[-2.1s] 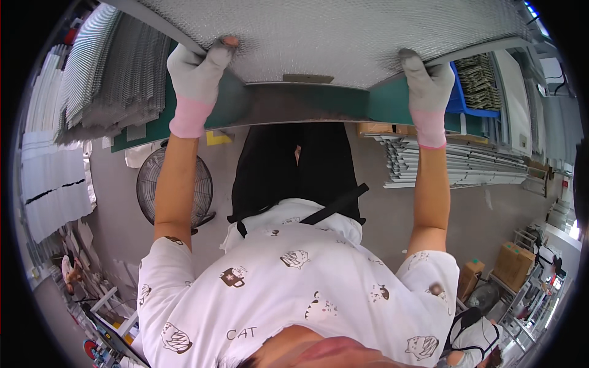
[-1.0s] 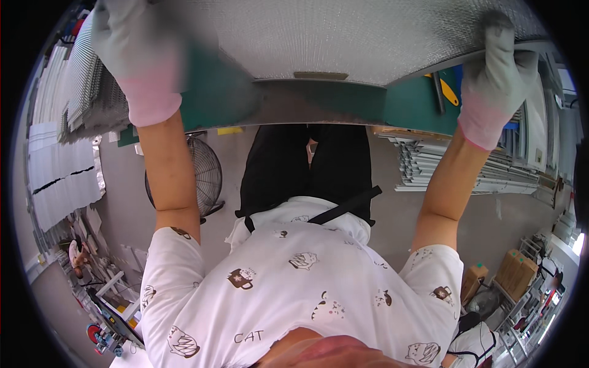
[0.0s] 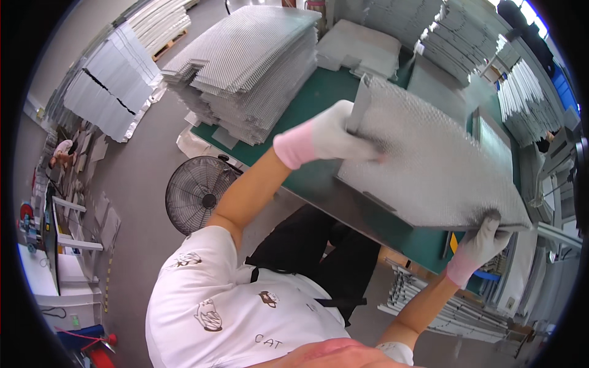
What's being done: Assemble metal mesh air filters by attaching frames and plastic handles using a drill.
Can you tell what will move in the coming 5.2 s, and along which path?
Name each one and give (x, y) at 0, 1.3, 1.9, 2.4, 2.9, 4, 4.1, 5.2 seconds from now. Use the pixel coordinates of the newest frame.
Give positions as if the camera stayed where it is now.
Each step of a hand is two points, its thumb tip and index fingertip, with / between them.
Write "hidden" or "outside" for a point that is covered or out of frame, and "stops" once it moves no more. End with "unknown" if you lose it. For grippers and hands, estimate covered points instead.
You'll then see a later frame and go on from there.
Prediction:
metal mesh filter with aluminum frame: (423, 166) (402, 164) (406, 167) (410, 169) (415, 160) (362, 256) (362, 260) (417, 168)
left hand: (375, 148)/(388, 128) (343, 178)/(348, 168) (342, 179)/(346, 167) (341, 177)/(343, 167) (345, 186)/(356, 176) (318, 224)/(325, 215) (326, 215)/(332, 207) (346, 178)/(350, 170)
right hand: (493, 213)/(502, 203) (402, 219)/(409, 211) (409, 217)/(417, 208) (503, 180)/(511, 166) (491, 201)/(505, 185) (414, 317)/(425, 313) (411, 321)/(422, 318) (518, 201)/(527, 187)

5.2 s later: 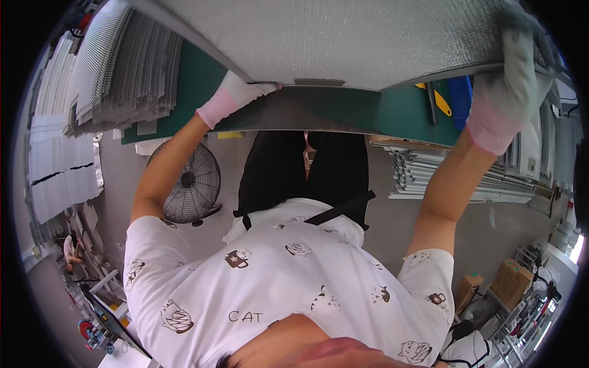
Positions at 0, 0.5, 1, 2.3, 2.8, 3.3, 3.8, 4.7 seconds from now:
metal mesh filter with aluminum frame: (336, 35) (327, 37) (328, 12) (348, 58) (319, 206) (324, 96) (334, 15) (340, 35)
left hand: (275, 87)/(275, 77) (144, 2)/outside outside (172, 21)/(168, 7) (211, 256)/(210, 245) (191, 138)/(211, 98) outside (145, 61)/(141, 56)

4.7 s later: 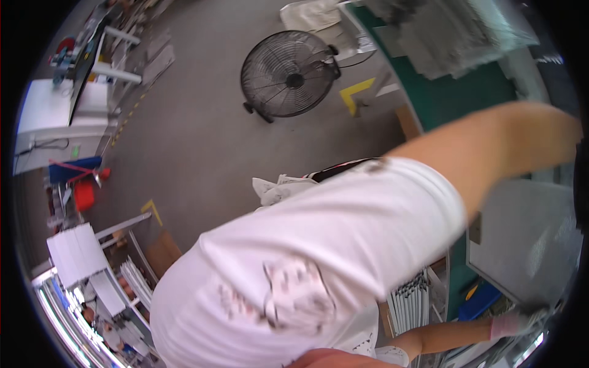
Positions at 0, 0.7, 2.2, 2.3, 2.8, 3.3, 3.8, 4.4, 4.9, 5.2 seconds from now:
metal mesh filter with aluminum frame: (525, 239) (520, 234) (425, 268) (425, 269) (521, 259) (529, 266) (534, 250) (537, 256) (540, 259) (541, 269)
left hand: (549, 151)/(532, 103) (458, 177)/(467, 170) (445, 177)/(455, 192) (448, 176)/(455, 192) (500, 173)/(512, 172) unknown
right hand: (543, 306)/(551, 300) (533, 306)/(543, 303) (425, 351)/(426, 355) (425, 352)/(426, 356) (508, 339)/(512, 342) (506, 333)/(513, 338) (534, 309)/(537, 306) unknown

